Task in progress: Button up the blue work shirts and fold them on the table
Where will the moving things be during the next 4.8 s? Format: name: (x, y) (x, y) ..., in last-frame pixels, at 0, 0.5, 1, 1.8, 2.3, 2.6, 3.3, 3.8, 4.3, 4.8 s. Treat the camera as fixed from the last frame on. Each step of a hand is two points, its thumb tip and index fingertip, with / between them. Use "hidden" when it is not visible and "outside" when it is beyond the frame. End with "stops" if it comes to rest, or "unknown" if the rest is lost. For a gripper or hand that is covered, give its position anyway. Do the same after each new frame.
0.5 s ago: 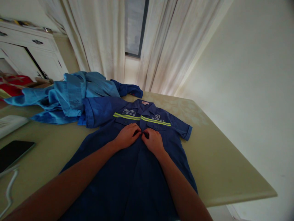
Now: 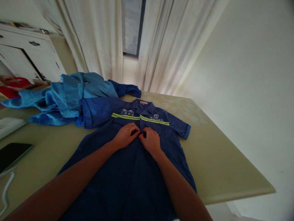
dark blue work shirt with yellow reflective stripe: (137, 149) (137, 149) (138, 150) (144, 134) (141, 134) (142, 136) (144, 143) (144, 144) stops
left hand: (139, 132)/(139, 134) (138, 131)/(139, 132) (138, 132)/(140, 134) (141, 121)/(140, 114) (136, 117)/(138, 116) (141, 147)/(143, 134) (144, 163)/(149, 147) (145, 171)/(152, 167) (123, 125)/(123, 118) (138, 130)/(137, 121)
right hand: (142, 134)/(142, 134) (142, 134)/(141, 135) (142, 133)/(141, 134) (161, 111)/(157, 112) (142, 153)/(145, 135) (155, 171)/(151, 165) (167, 152)/(168, 142) (168, 149)/(169, 140) (169, 135)/(174, 128) (154, 138)/(155, 127)

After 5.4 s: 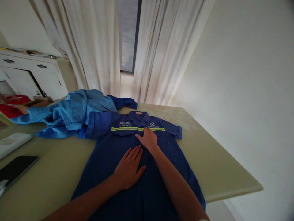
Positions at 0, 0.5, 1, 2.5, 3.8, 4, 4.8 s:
left hand: (145, 166)/(144, 150) (138, 137)/(139, 140) (136, 136)/(142, 128) (141, 131)/(142, 131) stops
right hand: (138, 134)/(143, 132) (142, 137)/(141, 132) (139, 135)/(141, 131) (144, 131)/(144, 131) stops

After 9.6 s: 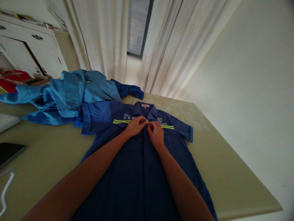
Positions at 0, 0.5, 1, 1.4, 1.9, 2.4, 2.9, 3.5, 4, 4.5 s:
dark blue work shirt with yellow reflective stripe: (145, 157) (145, 156) (144, 156) (144, 156) (144, 156) (143, 157) (143, 159) (142, 152) (146, 151) (146, 151)
left hand: (146, 123)/(146, 122) (145, 122)/(145, 120) (146, 123)/(145, 121) (145, 122)/(144, 121) (146, 122)/(144, 121) (144, 121)/(145, 119) (141, 133)/(146, 125) (140, 126)/(143, 122) (144, 133)/(144, 134) (143, 131)/(145, 132)
right hand: (149, 125)/(148, 125) (147, 126)/(147, 125) (148, 126)/(147, 126) (148, 126)/(147, 126) (146, 126)/(148, 125) (149, 125)/(149, 124) (151, 120)/(151, 122) (146, 137)/(147, 132) (150, 134)/(150, 134) (149, 132)/(147, 132)

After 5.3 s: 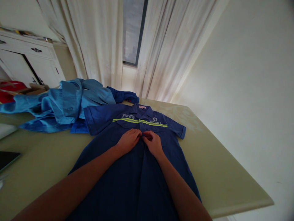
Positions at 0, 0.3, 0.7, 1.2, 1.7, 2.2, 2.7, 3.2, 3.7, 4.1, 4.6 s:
left hand: (139, 137)/(141, 137) (140, 137)/(141, 137) (140, 136)/(142, 137) (140, 134)/(141, 135) (140, 135)/(141, 135) (140, 136)/(141, 136) (141, 134)/(141, 133) (140, 134)/(140, 130) stops

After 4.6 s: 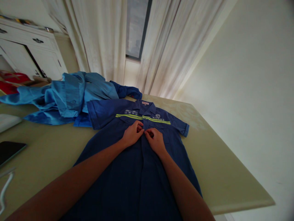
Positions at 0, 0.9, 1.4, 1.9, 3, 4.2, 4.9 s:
dark blue work shirt with yellow reflective stripe: (142, 150) (142, 151) (143, 150) (143, 150) (142, 150) (138, 143) (145, 139)
left hand: (143, 131)/(142, 126) (143, 130)/(143, 126) (143, 130)/(142, 126) (142, 130)/(143, 126) (143, 131)/(143, 126) (141, 121)/(146, 121) (145, 139)/(146, 137)
right hand: (146, 133)/(146, 133) (145, 133)/(146, 135) (146, 133)/(145, 134) (144, 135)/(144, 132) (144, 135)/(146, 136) (139, 141)/(144, 135) (150, 135)/(149, 133)

